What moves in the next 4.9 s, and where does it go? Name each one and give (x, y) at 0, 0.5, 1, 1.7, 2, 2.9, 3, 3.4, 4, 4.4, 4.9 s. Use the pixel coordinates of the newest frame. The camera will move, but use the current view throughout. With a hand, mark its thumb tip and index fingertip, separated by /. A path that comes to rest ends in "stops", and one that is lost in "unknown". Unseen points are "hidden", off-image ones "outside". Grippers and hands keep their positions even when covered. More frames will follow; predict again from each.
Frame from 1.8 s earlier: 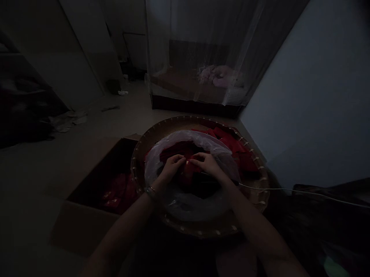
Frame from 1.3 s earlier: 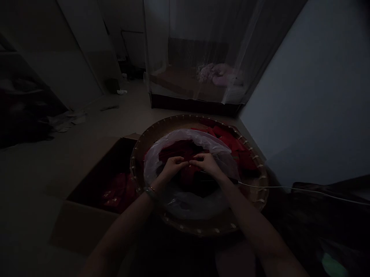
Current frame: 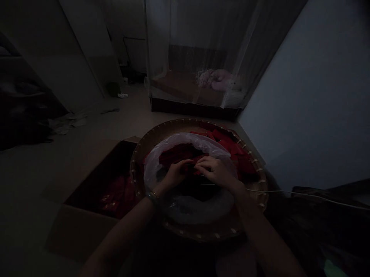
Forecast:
small red fabric pouch: (191, 167) (192, 167) (189, 167) (191, 167) (185, 162) (194, 171) (193, 170) (187, 163) (193, 169) (193, 173) (197, 175)
black corded heat sealer: (219, 182) (219, 182) (219, 182) (219, 182) (219, 182) (219, 182) (219, 182) (217, 181) (221, 170) stops
left hand: (190, 172)/(193, 162) (187, 174)/(192, 161) (188, 172)/(191, 160) (191, 172)/(191, 160) (188, 167)/(186, 158) (194, 184)/(196, 173) (195, 182)/(195, 173) (192, 172)/(190, 167) (196, 181)/(195, 175) (197, 184)/(197, 177) (198, 188)/(196, 186)
right hand: (197, 166)/(194, 170) (198, 169)/(198, 170) (193, 165)/(191, 164) (195, 158)/(195, 158) (202, 155)/(201, 154) (194, 160)/(195, 162) (192, 160)/(193, 162) (203, 177)/(200, 167) (209, 175)/(206, 164) (200, 169)/(199, 164) (205, 167)/(204, 164)

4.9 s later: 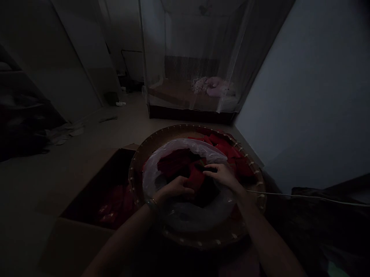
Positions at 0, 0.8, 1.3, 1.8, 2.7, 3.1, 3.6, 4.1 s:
small red fabric pouch: (195, 180) (197, 181) (195, 172) (197, 172) hidden hidden hidden hidden
black corded heat sealer: (217, 172) (218, 173) (223, 173) (220, 191) stops
left hand: (197, 193)/(196, 191) (196, 195)/(195, 193) (194, 185)/(192, 183) (196, 189)/(195, 187) (165, 157)/(168, 154) (183, 164)/(182, 163) (185, 171)/(187, 169) (184, 171)/(187, 168)
right hand: (203, 172)/(202, 169) (204, 173)/(203, 169) (211, 175)/(210, 169) (205, 160)/(203, 160) (198, 161)/(196, 166) (195, 175)/(191, 164) (195, 175)/(192, 167) (196, 174)/(192, 163)

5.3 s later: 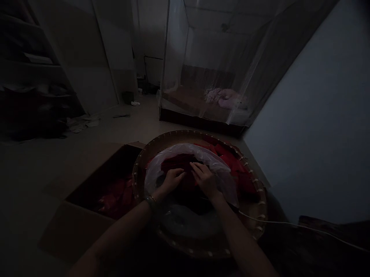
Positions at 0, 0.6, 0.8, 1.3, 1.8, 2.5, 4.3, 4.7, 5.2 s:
small red fabric pouch: (188, 177) (190, 178) (190, 179) (189, 180) (188, 179) (188, 180) (188, 175) (185, 173) (179, 170)
left hand: (186, 173)/(186, 176) (186, 173)/(187, 173) (186, 175)/(189, 174) (186, 176)/(189, 174) (186, 172)/(187, 172) (186, 173)/(188, 172) (182, 182)/(187, 168) (180, 181)/(185, 168) (179, 176)/(180, 165)
right hand: (193, 171)/(189, 162) (195, 170)/(190, 163) (195, 170)/(193, 168) (194, 171)/(194, 168) (194, 171)/(190, 163) (191, 170)/(195, 170) (191, 172)/(185, 175) (196, 167)/(189, 176) (188, 201)/(176, 187)

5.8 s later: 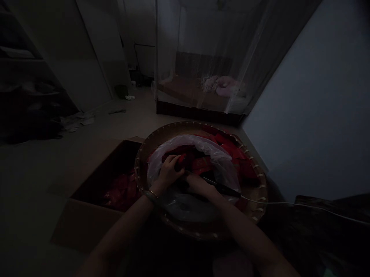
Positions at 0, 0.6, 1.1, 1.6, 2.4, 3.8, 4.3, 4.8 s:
small red fabric pouch: (181, 161) (180, 161) (180, 160) (182, 163) (183, 163) (187, 167) stops
handful of dark filling: hidden hidden (201, 167) (204, 163) (205, 161) (197, 159) hidden hidden
left hand: (181, 167)/(182, 156) (181, 166)/(181, 156) (181, 166)/(182, 156) (183, 169)/(185, 158) (184, 170)/(186, 158) (187, 175)/(189, 164) stops
right hand: (187, 187)/(178, 181) (191, 182)/(183, 179) (198, 163)/(195, 159) (201, 159)/(201, 154) (208, 156)/(203, 153) (204, 153)/(194, 150) (196, 162)/(193, 148) (194, 167)/(191, 162)

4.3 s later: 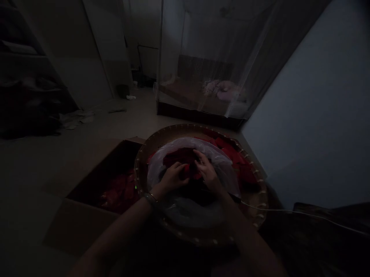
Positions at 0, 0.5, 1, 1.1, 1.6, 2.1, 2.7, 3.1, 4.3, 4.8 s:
small red fabric pouch: (186, 169) (186, 170) (187, 171) (187, 171) (191, 169) (194, 174) (193, 172) (195, 169) (195, 179) (197, 171)
left hand: (187, 178)/(189, 166) (187, 179)/(189, 166) (188, 180)/(189, 165) (187, 179)/(188, 165) (189, 180)/(189, 164) (191, 185)/(192, 173) (194, 180)/(194, 175) (197, 179)/(196, 174) (195, 171)/(195, 177) (197, 175)/(195, 176)
right hand: (197, 166)/(195, 152) (195, 171)/(192, 165) (195, 167)/(192, 161) (191, 171)/(192, 167) (197, 169)/(197, 172) (199, 164)/(199, 169) (194, 168)/(197, 170) (197, 171)/(197, 168) (198, 166)/(200, 171) (204, 163)/(202, 168)

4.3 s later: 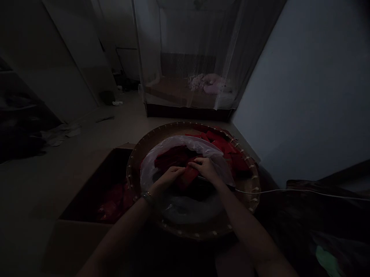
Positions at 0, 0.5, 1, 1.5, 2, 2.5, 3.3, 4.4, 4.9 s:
small red fabric pouch: (188, 176) (190, 169) (184, 169) (188, 172) (193, 174) (194, 170) (195, 171) (192, 166) (194, 172)
black corded heat sealer: (217, 183) (217, 183) (216, 181) (213, 170) (213, 167) (216, 166) (215, 166) (214, 177) (215, 182)
left hand: (187, 169)/(189, 174) (189, 173)/(189, 174) (186, 169)/(187, 164) (191, 181)/(192, 170) (195, 186)/(196, 179) (194, 183)/(194, 178) (194, 185)/(194, 182) (191, 177)/(190, 174) (193, 186)/(192, 184)
right hand: (189, 163)/(192, 168) (195, 159)/(194, 165) (209, 188)/(205, 177) (197, 171)/(196, 164) (201, 168)/(200, 162) (204, 168)/(204, 159) (203, 168)/(203, 159) (205, 177)/(202, 170) (195, 158)/(198, 165)

